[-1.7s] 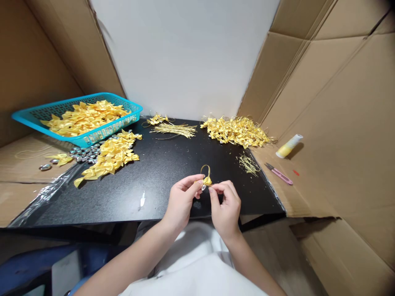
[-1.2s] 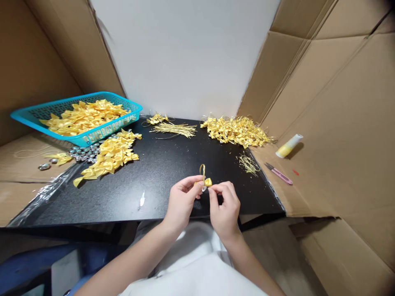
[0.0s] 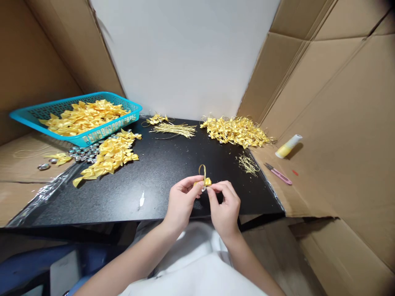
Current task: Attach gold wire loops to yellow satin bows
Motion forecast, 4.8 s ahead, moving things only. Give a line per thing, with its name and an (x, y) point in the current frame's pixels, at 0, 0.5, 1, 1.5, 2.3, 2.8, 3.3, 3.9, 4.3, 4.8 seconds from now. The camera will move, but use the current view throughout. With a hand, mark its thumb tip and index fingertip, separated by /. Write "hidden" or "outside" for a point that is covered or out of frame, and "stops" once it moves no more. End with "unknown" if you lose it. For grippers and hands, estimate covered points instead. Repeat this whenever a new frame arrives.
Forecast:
left hand: (205, 183)/(204, 179) (205, 183)/(204, 180) (204, 191)/(209, 183) (204, 186)/(208, 183) (206, 184)/(206, 182) (204, 186)/(204, 181) (205, 186)/(203, 180) (203, 189)/(205, 184) (203, 188)/(204, 184) (198, 188)/(200, 188)
right hand: (212, 188)/(209, 193) (213, 187)/(211, 191) (212, 189)/(207, 185) (218, 186)/(213, 187) (217, 183)/(212, 183) (211, 185)/(208, 179) (212, 188)/(208, 190) (211, 188)/(208, 191) stops

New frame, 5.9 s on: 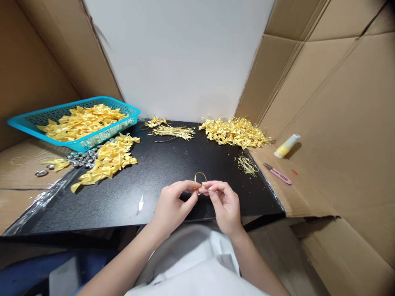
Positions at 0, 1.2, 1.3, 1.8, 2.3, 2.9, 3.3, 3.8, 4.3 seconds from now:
right hand: (211, 191)/(209, 193) (207, 196)/(206, 201) (207, 196)/(207, 202) (207, 196)/(206, 206) (206, 197)/(205, 208) (207, 200)/(205, 210) (207, 201)/(206, 210) stops

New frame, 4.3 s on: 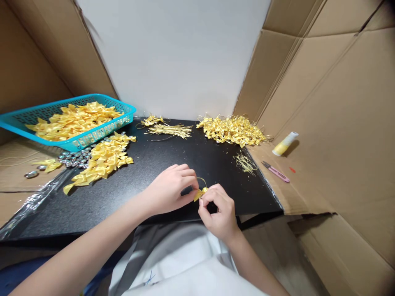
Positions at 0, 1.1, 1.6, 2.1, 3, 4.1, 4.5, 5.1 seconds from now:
yellow satin bow with bell and gold cord: (201, 193) (203, 194) (196, 193) (201, 188) (196, 185) (187, 172) (188, 173) (187, 176)
left hand: (196, 191)/(194, 194) (196, 192)/(193, 197) (190, 187)/(187, 192) (188, 185)/(187, 186) (190, 171)/(186, 172) (178, 151)/(175, 165) (182, 156)/(178, 166) (191, 180)/(186, 177)
right hand: (205, 201)/(206, 212) (205, 202)/(204, 214) (211, 187)/(217, 189) (200, 177)/(205, 171) (191, 178)/(195, 178) (194, 164)/(195, 165) (189, 162)/(188, 163) (194, 153)/(192, 156)

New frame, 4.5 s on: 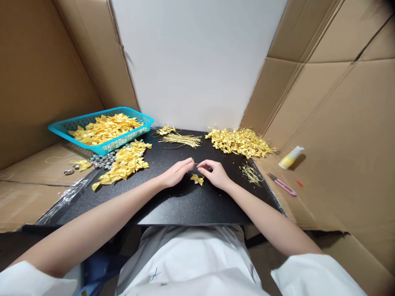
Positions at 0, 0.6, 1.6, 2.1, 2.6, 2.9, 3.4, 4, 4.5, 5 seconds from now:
yellow satin bow with bell and gold cord: (197, 179) (196, 182) (195, 170) (194, 166) (192, 166) (192, 175) (190, 185) (201, 186) (189, 184) (186, 184)
left hand: (193, 163)/(189, 172) (200, 186)/(195, 183) (197, 172)/(194, 171) (196, 169)/(191, 168) (194, 168)/(191, 168) (193, 177)/(201, 175) (201, 173)/(198, 177) (203, 176)/(202, 174) (203, 174)/(199, 177) (202, 175)/(198, 177)
right hand: (198, 169)/(198, 170) (204, 161)/(202, 164) (205, 164)/(208, 165) (206, 166)/(208, 163) (212, 163)/(214, 159) (207, 168)/(208, 164) (203, 172)/(203, 168) (202, 171)/(204, 169) (201, 173)/(202, 171) (199, 179)/(202, 175)

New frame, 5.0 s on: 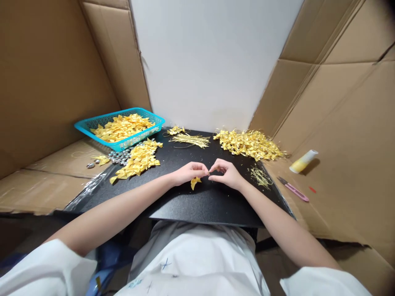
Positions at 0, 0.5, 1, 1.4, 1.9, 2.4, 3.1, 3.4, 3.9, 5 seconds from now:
right hand: (208, 178)/(210, 174) (205, 177)/(209, 177) (209, 171)/(210, 175) (209, 172)/(212, 175) (208, 175)/(211, 178) (209, 174)/(212, 176) (209, 174)/(211, 176) (211, 170)/(212, 170) (209, 171)/(209, 170) unknown

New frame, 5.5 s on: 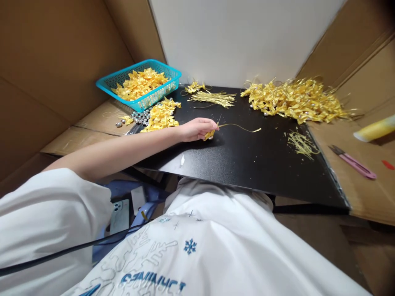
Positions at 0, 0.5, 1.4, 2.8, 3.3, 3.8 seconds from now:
yellow satin bow with bell and gold cord: (209, 135) (212, 139) hidden (218, 145) stops
left hand: (219, 129)/(215, 131) (227, 134)/(222, 135) (232, 148)/(228, 150) (233, 142)/(228, 145) stops

